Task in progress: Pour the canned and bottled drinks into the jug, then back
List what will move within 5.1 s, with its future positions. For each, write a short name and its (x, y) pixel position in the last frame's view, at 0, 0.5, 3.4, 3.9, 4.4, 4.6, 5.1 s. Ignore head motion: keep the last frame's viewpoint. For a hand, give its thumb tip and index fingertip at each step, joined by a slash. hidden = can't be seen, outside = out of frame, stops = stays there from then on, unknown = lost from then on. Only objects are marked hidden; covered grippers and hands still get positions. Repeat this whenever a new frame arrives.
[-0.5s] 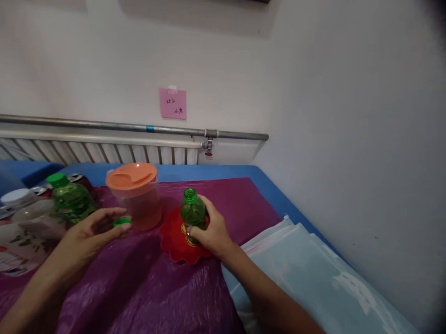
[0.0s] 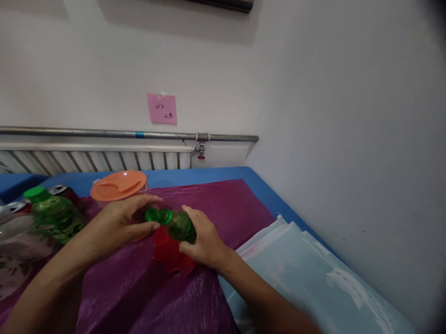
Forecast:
small green plastic bottle: (180, 226) (180, 226) (243, 176) stops
green bottle cap: (151, 215) (161, 214) (250, 159) stops
right hand: (183, 241)/(179, 206) (182, 241)/(179, 207) (247, 200)/(252, 193) (240, 205)/(243, 195) (238, 196)/(240, 195) (234, 194)/(236, 194) (234, 194)/(236, 192)

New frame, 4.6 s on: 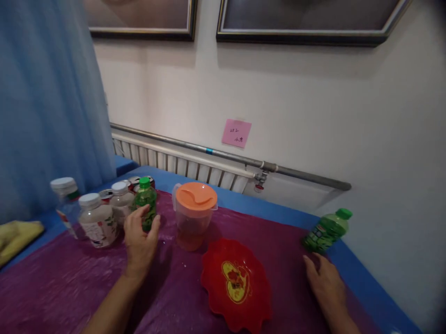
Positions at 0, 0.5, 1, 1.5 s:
green tea bottle with green cap: (146, 203) (147, 201) (193, 271) (212, 280)
left hand: (158, 214)/(149, 207) (153, 197)/(137, 187) (202, 300)/(180, 251) (182, 272)/(183, 246)
right hand: (305, 253)/(306, 252) (307, 253)/(307, 250) outside/(207, 251) (226, 327)/(210, 271)

